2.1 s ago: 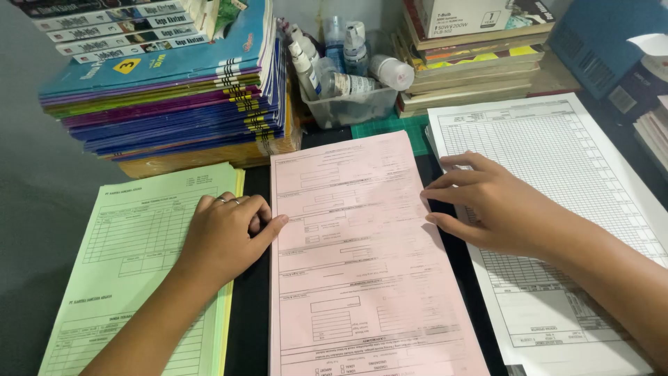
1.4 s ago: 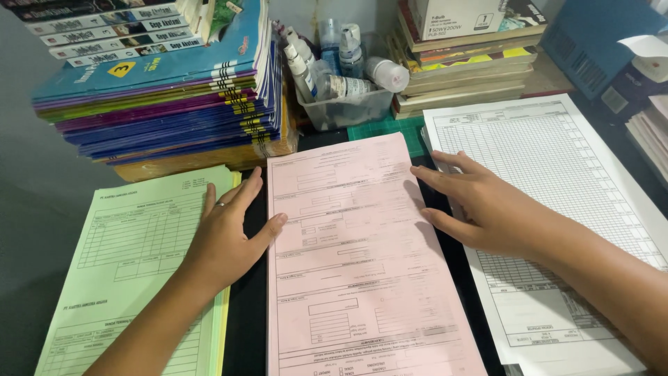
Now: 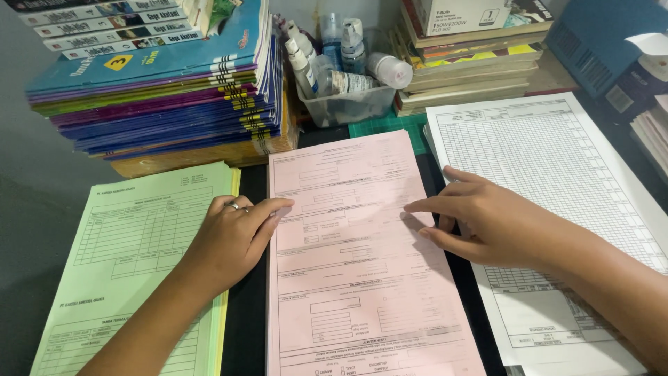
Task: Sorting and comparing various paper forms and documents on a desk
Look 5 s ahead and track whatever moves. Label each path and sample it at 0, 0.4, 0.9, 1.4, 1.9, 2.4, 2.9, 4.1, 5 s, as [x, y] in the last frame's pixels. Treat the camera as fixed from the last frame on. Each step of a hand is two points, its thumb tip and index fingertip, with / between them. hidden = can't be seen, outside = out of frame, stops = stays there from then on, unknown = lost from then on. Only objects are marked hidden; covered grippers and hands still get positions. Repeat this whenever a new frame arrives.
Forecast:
stack of white forms: [553, 225] [553, 225] [553, 225] [553, 225] [553, 225] [553, 225] [553, 225] [553, 225] [599, 230]
left hand: [278, 220]/[289, 205] [284, 229]/[280, 210] [287, 222]/[261, 179] [287, 220]/[271, 180] [258, 203]/[247, 204] [289, 246]/[264, 273] [281, 227]/[274, 209] [351, 218]/[341, 185] [533, 152]/[531, 103]
right hand: [424, 236]/[403, 210] [424, 233]/[404, 200] [425, 191]/[422, 153] [419, 202]/[414, 157] [424, 202]/[421, 188] [422, 248]/[446, 251] [438, 225]/[414, 195] [531, 335]/[520, 196] outside

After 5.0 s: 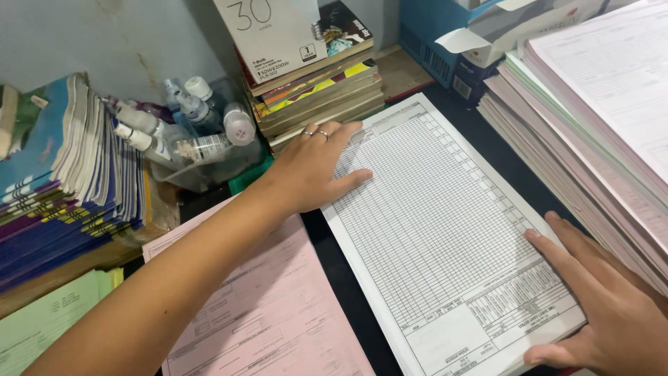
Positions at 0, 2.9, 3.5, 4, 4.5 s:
white form with round logos: [616, 78] [622, 118] [433, 219] [416, 231] [422, 233]
stack of white forms: [444, 235] [439, 235] [439, 235] [423, 236] [424, 238]
left hand: [369, 176]/[359, 127] [343, 265]/[362, 155] [313, 224]/[293, 112] [310, 214]/[301, 104] [305, 204]/[299, 106]
right hand: [524, 363]/[534, 235] [628, 244]/[630, 279] [434, 360]/[407, 306] [500, 365]/[498, 209] [514, 363]/[500, 213]

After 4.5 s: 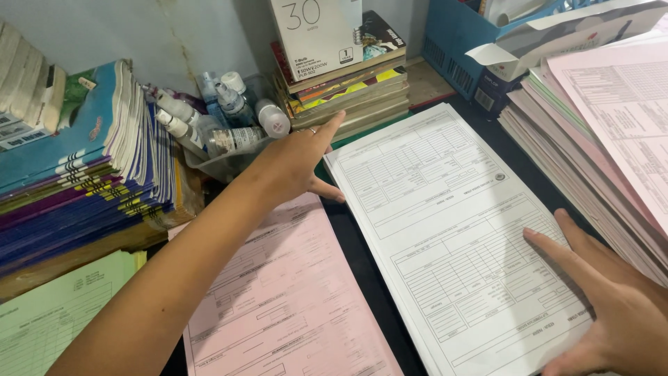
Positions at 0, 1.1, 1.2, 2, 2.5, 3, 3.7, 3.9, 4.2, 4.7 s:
white form with round logos: [459, 242] [445, 210] stops
pink form with lined table and grid: [623, 120] outside outside [437, 244] [218, 286] [259, 322] [267, 337] [264, 326] [272, 327] [274, 325]
left hand: [342, 206]/[342, 111] [379, 260]/[399, 182] [397, 270]/[416, 189] [392, 243]/[416, 225] [109, 337]/[155, 286] [151, 302]/[163, 274] [166, 336]/[148, 252] [166, 329]/[134, 251] [171, 328]/[132, 258] [164, 332]/[138, 269]
right hand: outside/[534, 229] outside outside [551, 293]/[566, 192] [319, 324]/[307, 227] [286, 268]/[272, 250] [290, 237]/[289, 230] [295, 236]/[296, 229] stops

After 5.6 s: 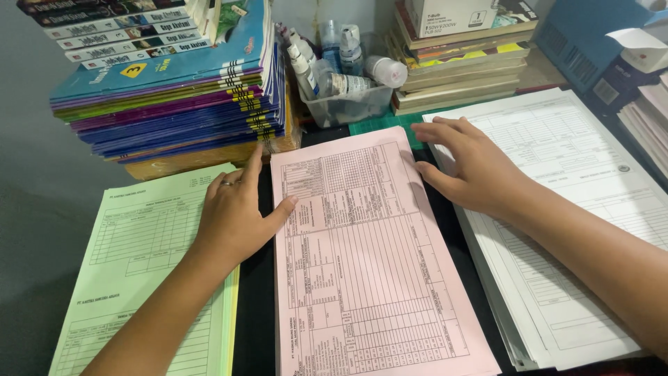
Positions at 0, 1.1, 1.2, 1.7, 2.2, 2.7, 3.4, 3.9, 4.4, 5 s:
left hand: [292, 203]/[258, 148] [277, 197]/[279, 170] [278, 196]/[285, 169] [285, 194]/[279, 197] [274, 201]/[255, 247] [277, 225]/[256, 266] [283, 225]/[252, 257] [275, 188]/[271, 175] [289, 197]/[273, 169] [286, 196]/[287, 181]
right hand: [417, 166]/[411, 130] [417, 178]/[404, 129] [418, 179]/[405, 129] [421, 183]/[403, 140] [425, 194]/[399, 163] [412, 206]/[392, 161] [406, 212]/[381, 173] [422, 192]/[400, 154] [420, 189]/[412, 163] [419, 192]/[408, 169]

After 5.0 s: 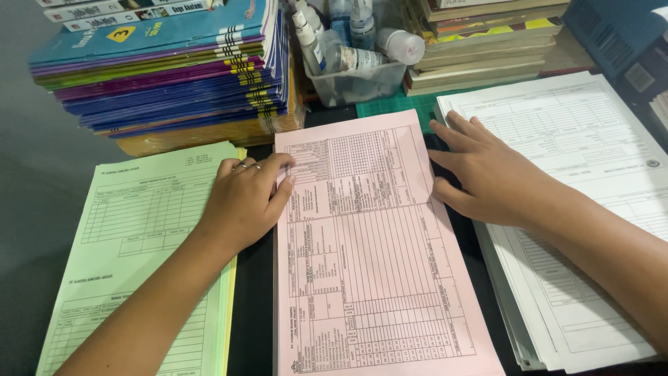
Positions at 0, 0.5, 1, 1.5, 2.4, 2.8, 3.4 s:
left hand: [289, 180]/[291, 164] [301, 189]/[294, 164] stops
right hand: [434, 181]/[421, 155] [425, 185]/[415, 150] [426, 185]/[415, 149] [426, 186]/[416, 149] [426, 187]/[418, 152] [427, 187]/[417, 152] [425, 186]/[423, 125]

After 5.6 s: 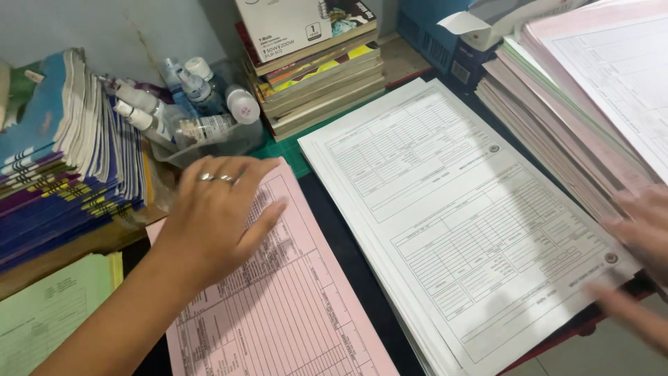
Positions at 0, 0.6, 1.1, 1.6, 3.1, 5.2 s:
white form with round logos: [459, 219] [459, 219] [444, 215] [445, 215] [444, 212] [451, 210]
stack of white forms: [449, 230] [451, 226] [441, 223] [441, 223] [440, 219] [448, 220]
left hand: [280, 203]/[275, 163] [327, 205]/[333, 90] [324, 195]/[326, 93] [326, 202]/[317, 122] [319, 214]/[353, 103] [318, 186]/[377, 137]
right hand: [592, 291]/[608, 217] [549, 348]/[550, 200] [526, 340]/[535, 190] [528, 346]/[530, 203] [541, 353]/[534, 206] unknown

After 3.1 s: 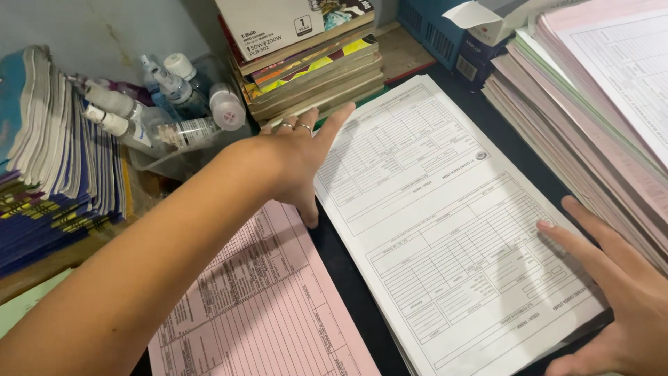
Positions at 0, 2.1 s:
left hand: [314, 228]/[351, 105] [313, 197]/[377, 144]

